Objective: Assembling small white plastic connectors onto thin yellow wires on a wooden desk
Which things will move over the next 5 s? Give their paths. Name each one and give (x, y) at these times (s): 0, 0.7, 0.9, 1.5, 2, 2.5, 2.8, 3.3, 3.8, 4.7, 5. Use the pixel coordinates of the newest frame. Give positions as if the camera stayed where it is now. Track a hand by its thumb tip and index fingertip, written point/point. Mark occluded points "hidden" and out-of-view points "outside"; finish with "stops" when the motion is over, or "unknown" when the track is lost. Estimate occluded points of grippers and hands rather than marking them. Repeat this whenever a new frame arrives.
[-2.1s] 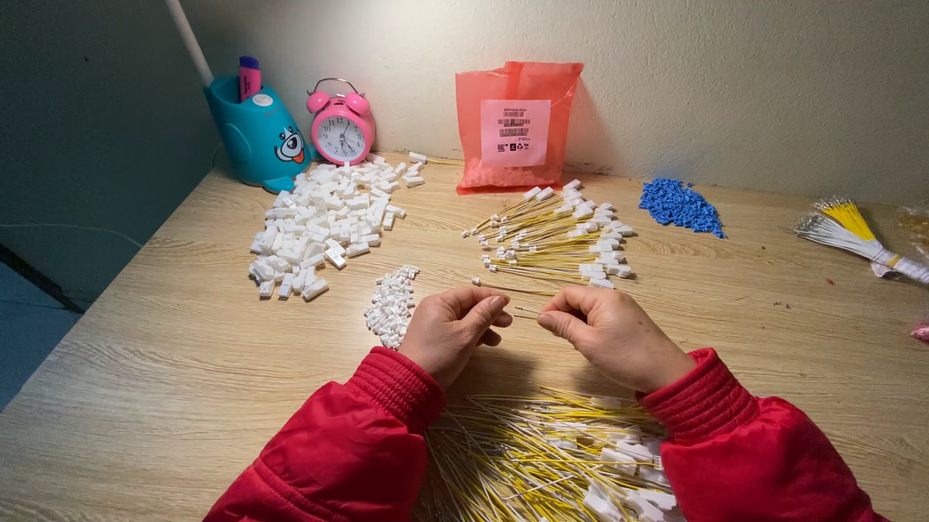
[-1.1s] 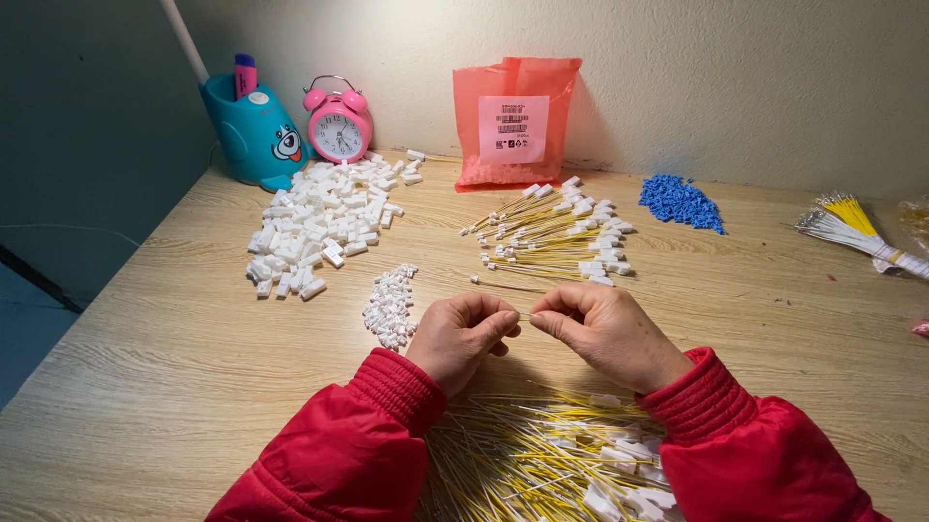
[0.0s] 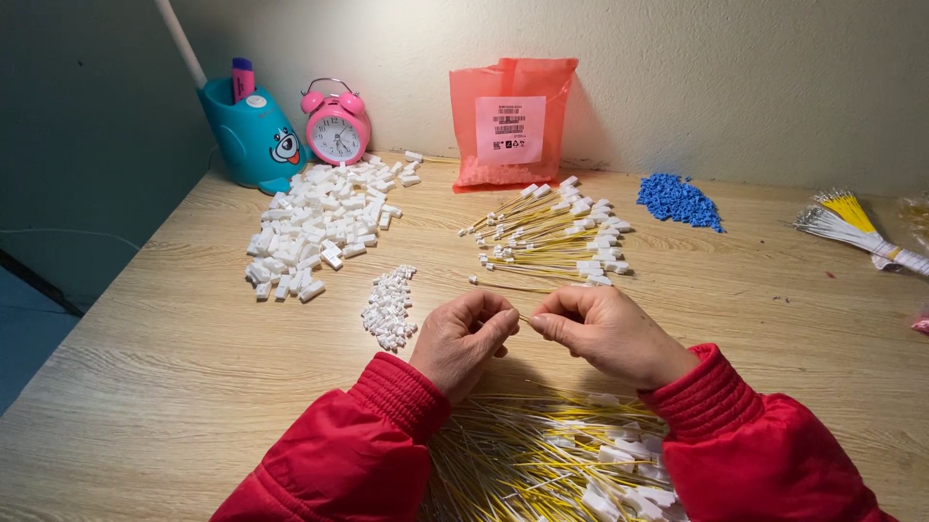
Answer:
left hand: (519, 313)/(519, 315) (517, 310)/(516, 311) (518, 314)/(518, 314) (406, 338)/(408, 311) (428, 317)/(423, 319) (506, 321)/(508, 311) (509, 321)/(514, 313) stops

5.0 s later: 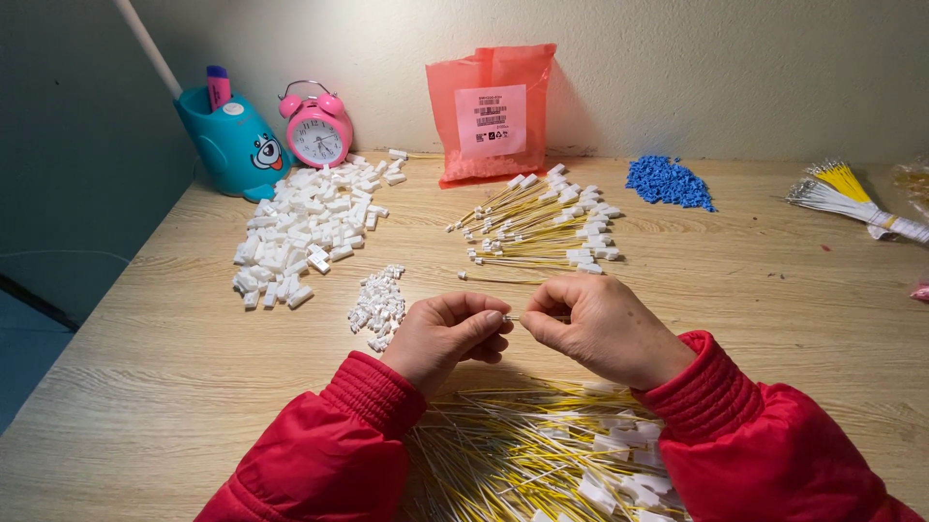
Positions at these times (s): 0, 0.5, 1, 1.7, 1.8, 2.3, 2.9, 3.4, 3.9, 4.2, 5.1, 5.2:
yellow and white wire with white plug: (517, 319) (512, 315) (532, 331) (511, 312) stops
yellow and white wire with white plug: hidden hidden hidden hidden hidden (608, 423) (560, 356) (559, 340) (521, 337) (521, 331) stops
small white connector: (507, 319) (509, 315) (487, 301) hidden hidden hidden (481, 297) stops
left hand: (502, 318)/(506, 309) (505, 315)/(508, 305) (483, 298)/(482, 286) (499, 323)/(506, 301) (502, 329)/(512, 306) (517, 327)/(523, 312) (551, 358)/(537, 366) (502, 340)/(499, 342) (514, 328)/(517, 338) (503, 314)/(508, 320) (507, 324)/(512, 328) (503, 319)/(510, 320)
right hand: (527, 323)/(527, 328) (521, 321)/(521, 327) (558, 330)/(554, 332) (642, 453)/(649, 422) (642, 458)/(650, 428) (662, 454)/(644, 425) (569, 376)/(559, 341) (619, 352)/(603, 331) (530, 333)/(523, 341) (540, 330)/(534, 340) (527, 326)/(521, 332) (533, 326)/(528, 332)

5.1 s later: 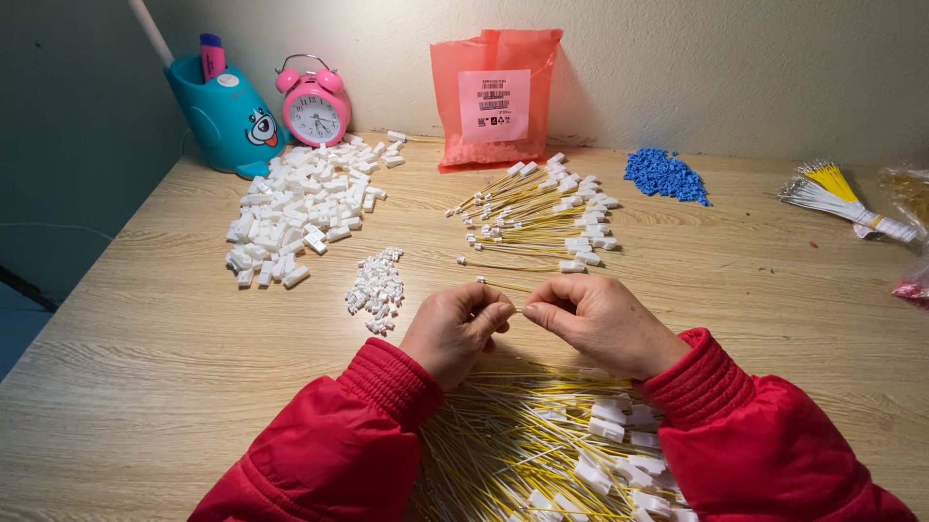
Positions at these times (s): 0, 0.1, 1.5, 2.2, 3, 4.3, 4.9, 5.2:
left hand: (506, 307)/(511, 311) (503, 302)/(509, 303) (513, 311)/(515, 308) (513, 311)/(514, 311) (419, 311)/(424, 297) (507, 311)/(505, 299) (510, 315)/(508, 303) (518, 319)/(514, 306)

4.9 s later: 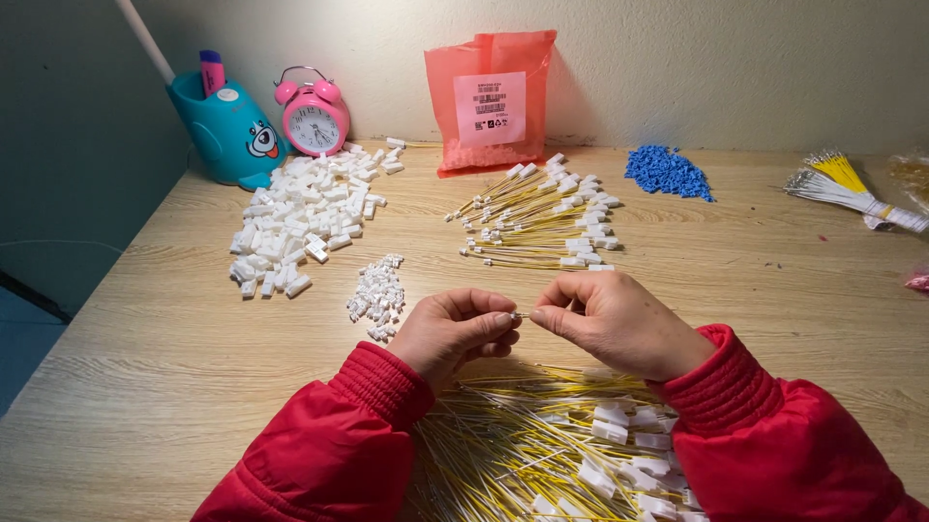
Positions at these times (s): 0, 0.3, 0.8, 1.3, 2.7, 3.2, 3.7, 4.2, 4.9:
yellow and white wire with white plug: (527, 316) (525, 319) (521, 315) (551, 297) (521, 288) stops
yellow and white wire with white plug: hidden hidden hidden (557, 370) (552, 363) (558, 361) (530, 321) (548, 321) (547, 307)
small white connector: (515, 316) (518, 319) (518, 316) (487, 274) hidden (478, 274) stops
left hand: (511, 320)/(509, 308) (519, 323)/(515, 311) (520, 323)/(516, 311) (487, 291)/(481, 270) (503, 304)/(510, 284) (543, 358)/(527, 303) (506, 337)/(513, 291) (528, 336)/(534, 285) (492, 315)/(494, 318)
right hand: (540, 316)/(536, 323) (538, 317)/(535, 327) (524, 314)/(529, 326) (588, 304)/(581, 300) (585, 375)/(600, 362) (578, 374)/(582, 350) (613, 362)/(592, 322) (587, 309)/(575, 300) (615, 306)/(605, 298)

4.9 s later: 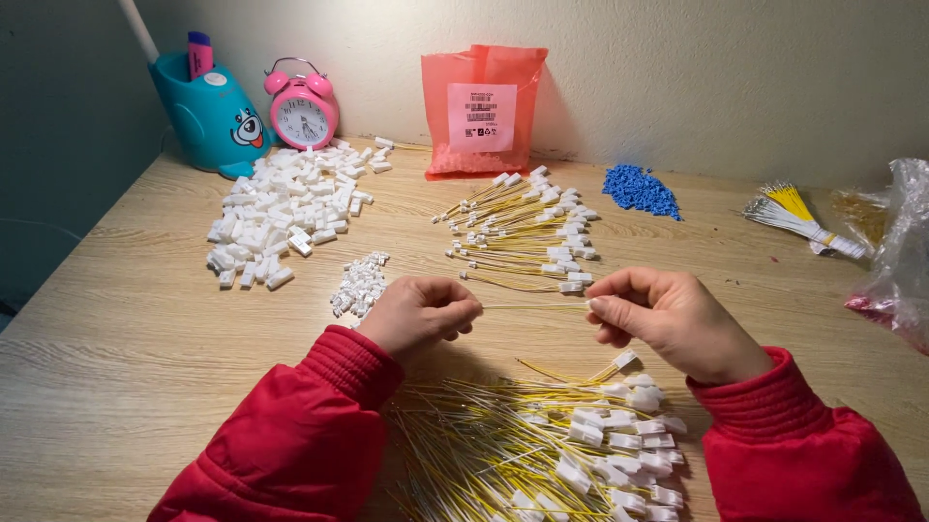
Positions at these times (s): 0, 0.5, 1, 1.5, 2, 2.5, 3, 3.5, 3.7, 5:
yellow and white wire with white plug: (533, 306) (503, 317) (501, 310) (500, 306) (498, 309) (501, 304) stops
left hand: (478, 313)/(480, 316) (484, 317)/(484, 319) (492, 316)/(492, 306) (494, 312)/(492, 305) (490, 303)/(493, 304) (485, 295)/(489, 299) (489, 301)/(492, 306) (484, 296)/(492, 303) (491, 300)/(494, 306) (380, 324)/(376, 322)
right hand: (595, 307)/(586, 300) (519, 312)/(509, 305) (507, 318)/(501, 318) (508, 310)/(504, 312) (507, 314)/(499, 309) (513, 308)/(509, 309) (512, 310)/(508, 311) (516, 308)/(514, 314) (515, 310)/(513, 316) (516, 311)/(519, 322)

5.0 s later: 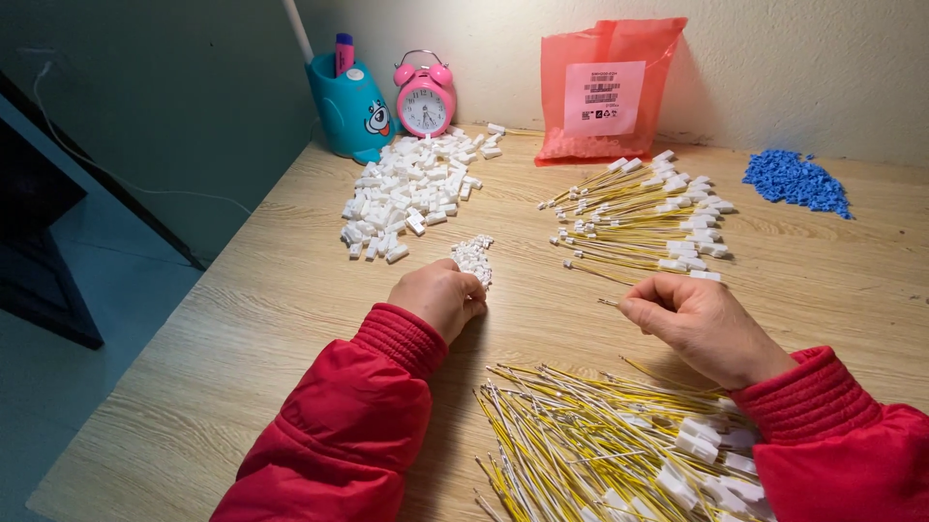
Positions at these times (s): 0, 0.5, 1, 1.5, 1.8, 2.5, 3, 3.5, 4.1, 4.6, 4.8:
yellow and white wire with white plug: (613, 303) (615, 308) (643, 278) (611, 286) (604, 293) (609, 302) (613, 303) (615, 304) (611, 310) (611, 297) (608, 298)
small white connector: hidden hidden hidden (579, 274) (581, 280) (593, 295) (598, 301) (600, 303) (596, 309) (596, 296) (592, 297)
left hand: (482, 306)/(478, 304) (498, 291)/(496, 291) (566, 273)/(576, 268) (576, 273)/(583, 267) (574, 277)/(580, 270) (587, 295)/(589, 281) (595, 302)/(593, 284) (595, 301)/(593, 288) (593, 309)/(594, 298) (585, 306)/(593, 295) (588, 303)/(593, 293)
right hand: (624, 307)/(627, 319) (628, 311)/(622, 312) (658, 280)/(652, 282) (622, 289)/(616, 292) (617, 297)/(614, 300) (619, 305)/(616, 307) (624, 303)/(624, 312) (632, 306)/(628, 313) (625, 308)/(620, 313) (624, 298)/(620, 301) (618, 303)/(616, 306)

